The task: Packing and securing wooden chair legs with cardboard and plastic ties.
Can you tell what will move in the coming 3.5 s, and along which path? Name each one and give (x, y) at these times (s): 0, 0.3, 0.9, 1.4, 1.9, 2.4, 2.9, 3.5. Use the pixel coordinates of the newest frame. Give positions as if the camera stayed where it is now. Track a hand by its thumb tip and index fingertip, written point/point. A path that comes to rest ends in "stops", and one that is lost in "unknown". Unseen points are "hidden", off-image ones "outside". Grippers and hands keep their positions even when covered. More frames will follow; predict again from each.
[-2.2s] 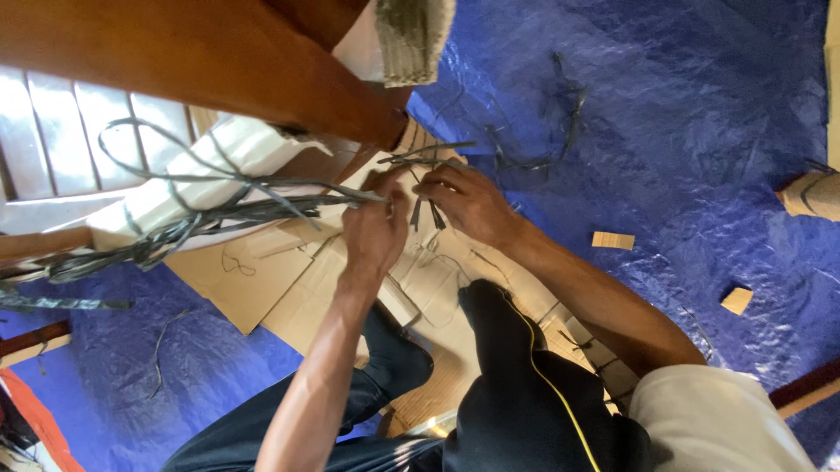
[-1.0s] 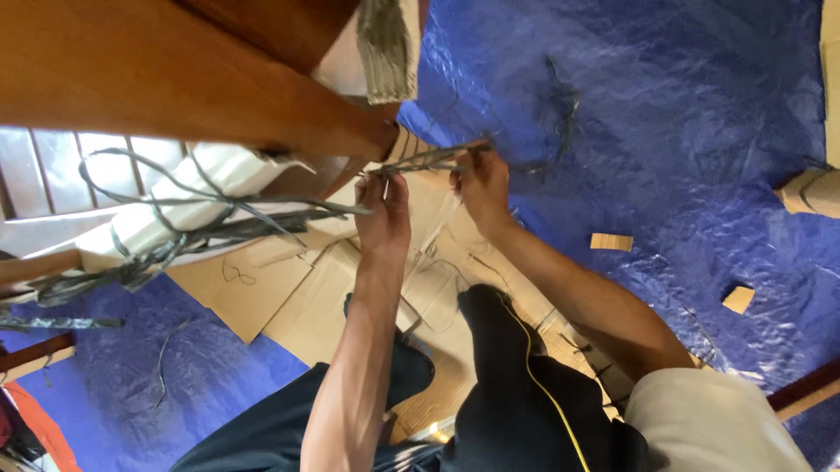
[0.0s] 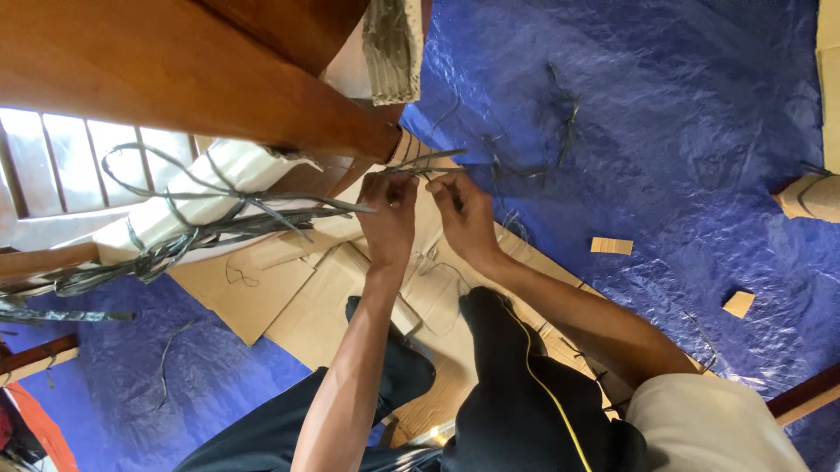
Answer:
thin plastic string scrap: (440, 269) (440, 269) (440, 269) (440, 269) (440, 269) (423, 273) (432, 239) (495, 214)
left hand: (415, 181)/(407, 181) (415, 176)/(416, 183) (409, 184)/(410, 184) (413, 186)/(409, 181) (380, 218)/(372, 206) (386, 288)/(375, 277) (392, 290)/(381, 271) (411, 287)/(401, 267)
right hand: (435, 187)/(431, 190) (430, 198)/(421, 206) (424, 184)/(420, 187) (426, 176)/(415, 189) (523, 143)/(516, 147) (456, 245)/(453, 223) (472, 194)/(472, 193) (515, 145)/(517, 150)

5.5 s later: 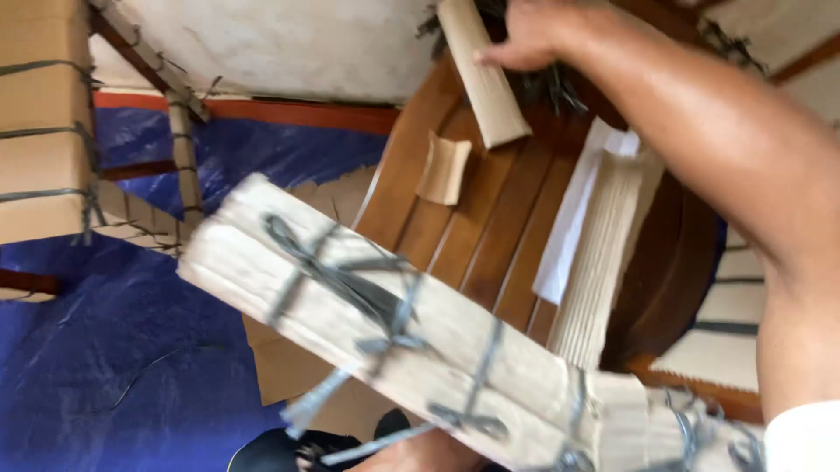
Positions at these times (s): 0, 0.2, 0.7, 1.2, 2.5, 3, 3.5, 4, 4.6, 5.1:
curved cardboard sleeve: (482, 72) (482, 72) (536, 72) hidden (442, 417) stops
bundle of grey plastic ties: (535, 81) (535, 81) (440, 48) hidden (513, 406) (527, 416) (520, 453) outside stops
grey plastic tie: hidden hidden hidden hidden hidden hidden (403, 303) (514, 345) (544, 368) (564, 369)
left hand: (474, 436)/(483, 406) (480, 420)/(488, 391) (506, 410)/(518, 377) (493, 411)/(504, 373) (447, 356)/(440, 359) (473, 346)/(461, 362) (371, 308)/(381, 304) (503, 344)/(499, 344) (537, 335)/(528, 333) (553, 367)/(549, 368)
right hand: (476, 43)/(505, 29) (477, 79)/(535, 9) (507, 89)/(525, 63) unknown

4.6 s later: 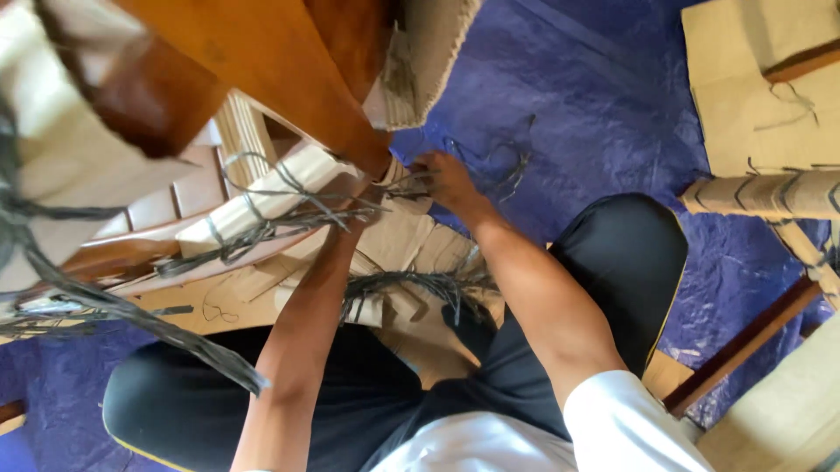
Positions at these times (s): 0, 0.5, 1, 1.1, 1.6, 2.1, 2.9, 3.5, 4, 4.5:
grey plastic tie: (400, 187) (401, 176) (395, 175) (394, 177) (397, 168) (405, 162) (416, 158) stops
small cutter blade: hidden (381, 167) (376, 168) (375, 168) (369, 170) (364, 170) hidden hidden hidden hidden
left hand: (375, 165)/(373, 169) (389, 180)/(389, 183) (391, 195)/(394, 193) (393, 200)/(396, 197) (395, 186)/(397, 187) (400, 167)/(401, 176) (364, 160)/(366, 165) (367, 158)/(369, 162) (386, 155)/(390, 158) (390, 160)/(394, 159)
right hand: (421, 179)/(414, 170) (422, 198)/(425, 197) (403, 187)/(405, 178) (406, 182)/(406, 171) (408, 187)/(400, 172) (414, 177)/(412, 172) (451, 148)/(444, 156) (422, 175)/(426, 162) (431, 169)/(431, 169) (428, 169)/(428, 164)

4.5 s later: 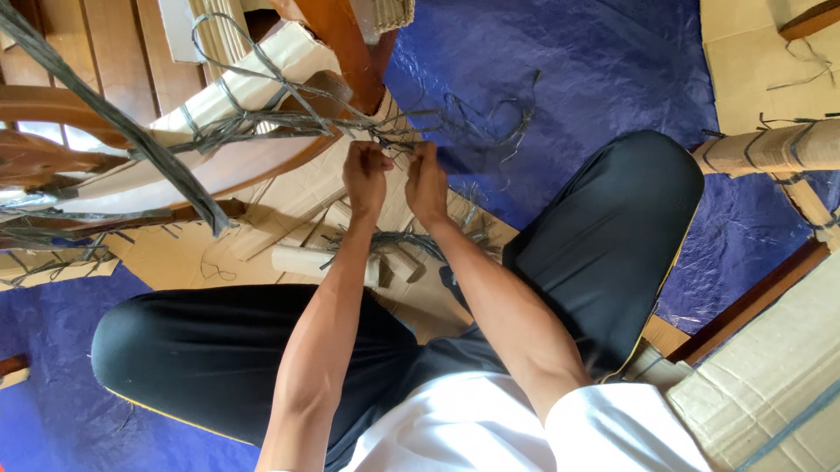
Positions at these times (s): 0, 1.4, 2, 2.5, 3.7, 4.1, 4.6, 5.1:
bundle of grey plastic ties: (404, 239) (404, 239) (404, 239) (404, 239) (371, 203) (370, 204) (373, 216) (407, 251)
grey plastic tie: hidden hidden hidden hidden hidden (328, 181) (279, 189) (352, 180)
left hand: (376, 150)/(380, 149) (393, 164)/(396, 159) (385, 159)/(384, 158) (355, 197)/(353, 194) (328, 182)/(330, 199) (336, 186)/(343, 189) (260, 185)/(264, 186) (347, 176)/(351, 175)
right hand: (416, 158)/(416, 153) (409, 163)/(402, 161) (410, 154)/(406, 159) (421, 179)/(420, 183) (377, 208)/(386, 196) (364, 210)/(374, 199) (373, 219)/(383, 214) (365, 196)/(370, 176)

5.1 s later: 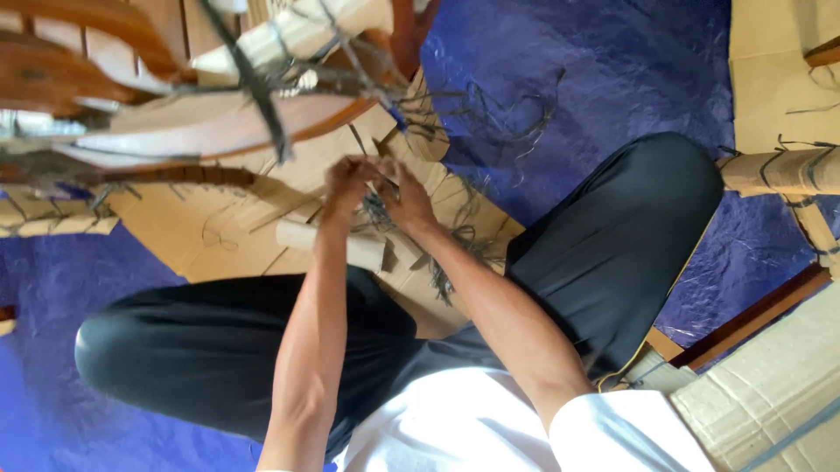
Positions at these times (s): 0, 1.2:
grey plastic tie: (371, 165) (423, 164)
left hand: (366, 160)/(370, 159) (405, 176)/(405, 174)
right hand: (384, 182)/(391, 163) (440, 163)/(441, 152)

